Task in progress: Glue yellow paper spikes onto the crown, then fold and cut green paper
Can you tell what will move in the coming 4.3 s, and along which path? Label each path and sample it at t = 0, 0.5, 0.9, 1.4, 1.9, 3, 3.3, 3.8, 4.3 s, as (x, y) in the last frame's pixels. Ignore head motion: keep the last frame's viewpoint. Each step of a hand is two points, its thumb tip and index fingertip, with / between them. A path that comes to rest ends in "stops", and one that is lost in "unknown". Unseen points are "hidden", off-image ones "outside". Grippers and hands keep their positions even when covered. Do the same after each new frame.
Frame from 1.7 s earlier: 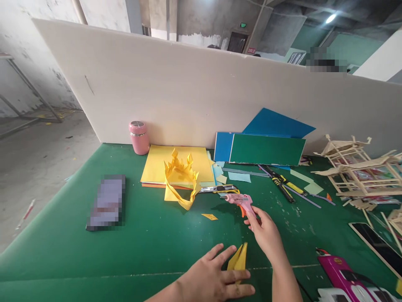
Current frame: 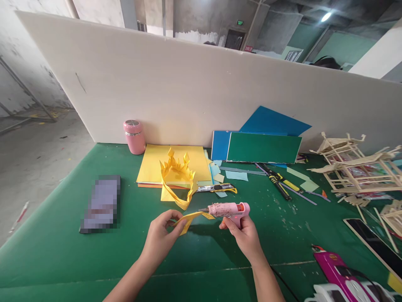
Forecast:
pink hot glue gun: (231, 211) (226, 215) (225, 214) (226, 214) (229, 212) (231, 204) (235, 203) (230, 209) (230, 209)
large yellow paper spike: (190, 216) (184, 217) (184, 216) (184, 216) (183, 216) (183, 215) (184, 215) (183, 216) (169, 197)
left hand: (188, 219)/(183, 223) (189, 217)/(181, 218) (187, 216)/(181, 219) (188, 216)/(181, 218) (188, 215)/(181, 218) (185, 212)/(179, 215) (185, 213)/(178, 215) (186, 215)/(182, 212) (166, 202)/(163, 199)
right hand: (225, 217)/(226, 220) (216, 221)/(222, 226) (220, 219)/(225, 228) (224, 219)/(230, 229) (228, 218)/(234, 228) (229, 210)/(238, 207) (237, 206)/(241, 212) (220, 207)/(214, 208) (180, 198)/(175, 203)

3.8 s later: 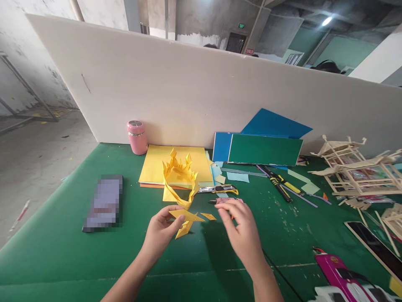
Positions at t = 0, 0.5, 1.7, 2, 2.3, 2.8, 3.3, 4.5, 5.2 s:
large yellow paper spike: (185, 216) (172, 196) (171, 196) (171, 196) (170, 196) stops
left hand: (188, 215)/(183, 212) (168, 202)/(165, 199) (174, 201)/(165, 202) (176, 200)/(167, 203) (176, 200)/(166, 204) (175, 196)/(165, 205) (174, 196)/(165, 206) (174, 196)/(165, 206) (176, 197)/(168, 204)
right hand: (222, 208)/(215, 209) (182, 198)/(178, 203) (184, 175)/(183, 179) (181, 182)/(183, 189) (180, 188)/(183, 194) (178, 191)/(180, 197) stops

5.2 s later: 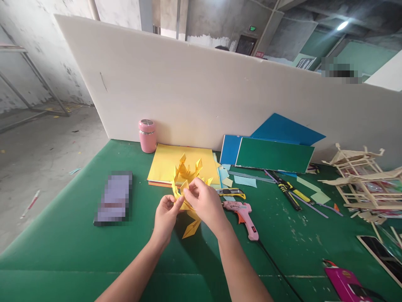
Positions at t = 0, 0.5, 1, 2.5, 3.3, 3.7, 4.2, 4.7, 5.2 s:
small yellow paper spike: hidden hidden (215, 219) (207, 224) (204, 214) stops
left hand: (185, 196)/(175, 202) (185, 196)/(175, 203) (176, 194)/(173, 191) (209, 221)/(209, 215) (206, 211)/(200, 206) stops
right hand: (185, 188)/(189, 195) (186, 187)/(188, 191) (234, 200)/(232, 201) (241, 223)/(243, 226) (229, 226)/(237, 237) (231, 224)/(238, 237) (232, 224)/(238, 237) stops

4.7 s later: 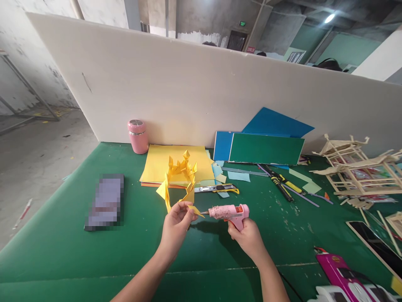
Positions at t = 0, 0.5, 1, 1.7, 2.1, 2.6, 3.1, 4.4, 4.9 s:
small yellow paper spike: (196, 211) (195, 210) (196, 210) (195, 211) (194, 211) (195, 212) (199, 217) (177, 210) (183, 218)
left hand: (198, 208)/(192, 205) (197, 207)/(191, 205) (197, 208)/(192, 205) (198, 211)/(192, 205) (197, 210)/(193, 205) (197, 211)/(193, 205) (200, 215)/(199, 209) (176, 212)/(171, 210) (187, 224)/(178, 226)
right hand: (228, 222)/(233, 233) (229, 223)/(235, 234) (228, 218)/(233, 220) (226, 217)/(234, 214) (225, 218)/(230, 215) (230, 220)/(231, 211) (231, 221)/(232, 215) (232, 207)/(240, 214) (184, 215)/(181, 220)

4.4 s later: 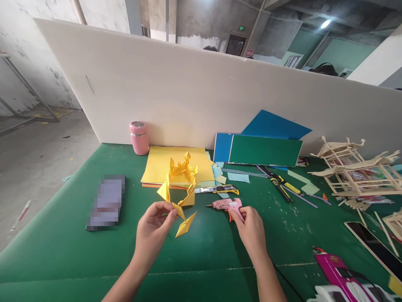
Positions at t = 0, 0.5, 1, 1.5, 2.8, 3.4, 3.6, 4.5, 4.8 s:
large yellow paper spike: (164, 190) (164, 190) (164, 192) (170, 190) (174, 200) stops
small yellow paper spike: (179, 211) (185, 218) (182, 213) (180, 208) (189, 207) stops
left hand: (178, 212)/(172, 211) (188, 224)/(179, 226) (164, 206)/(157, 202) (173, 206)/(170, 202) (190, 210)/(185, 209) (189, 210)/(186, 211) (189, 210)/(187, 210) (188, 210)/(185, 210) (186, 210)/(182, 211)
right hand: (233, 208)/(240, 215) (186, 216)/(182, 220) (170, 222)/(164, 228) (188, 208)/(183, 209) (194, 198)/(192, 203) (192, 200)/(191, 206) (191, 200)/(190, 205) stops

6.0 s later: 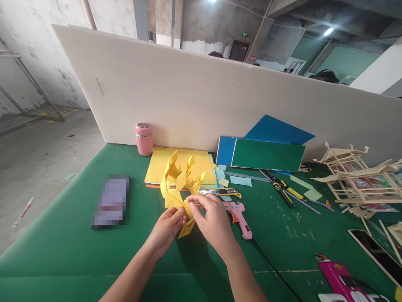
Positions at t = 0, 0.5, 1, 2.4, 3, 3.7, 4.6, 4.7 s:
yellow paper crown: (182, 184) (184, 182) (186, 176) (181, 176) stops
pink hot glue gun: (237, 213) (234, 209) (235, 212) (227, 214) (223, 218) stops
large yellow paper spike: (173, 199) (169, 190) (170, 177) hidden hidden hidden hidden hidden
large yellow paper spike: (187, 228) (187, 228) (187, 228) (184, 217) (189, 218) stops
left hand: (188, 208)/(184, 210) (181, 200)/(176, 202) (162, 190)/(160, 182) (184, 219)/(182, 219) (180, 220)/(183, 227) (180, 219)/(182, 228) stops
right hand: (193, 202)/(186, 199) (233, 208)/(232, 201) (239, 224)/(238, 217) (220, 221)/(224, 225) (220, 225)/(222, 229) (223, 226)/(220, 222) (227, 228)/(220, 221) (228, 228)/(221, 220)

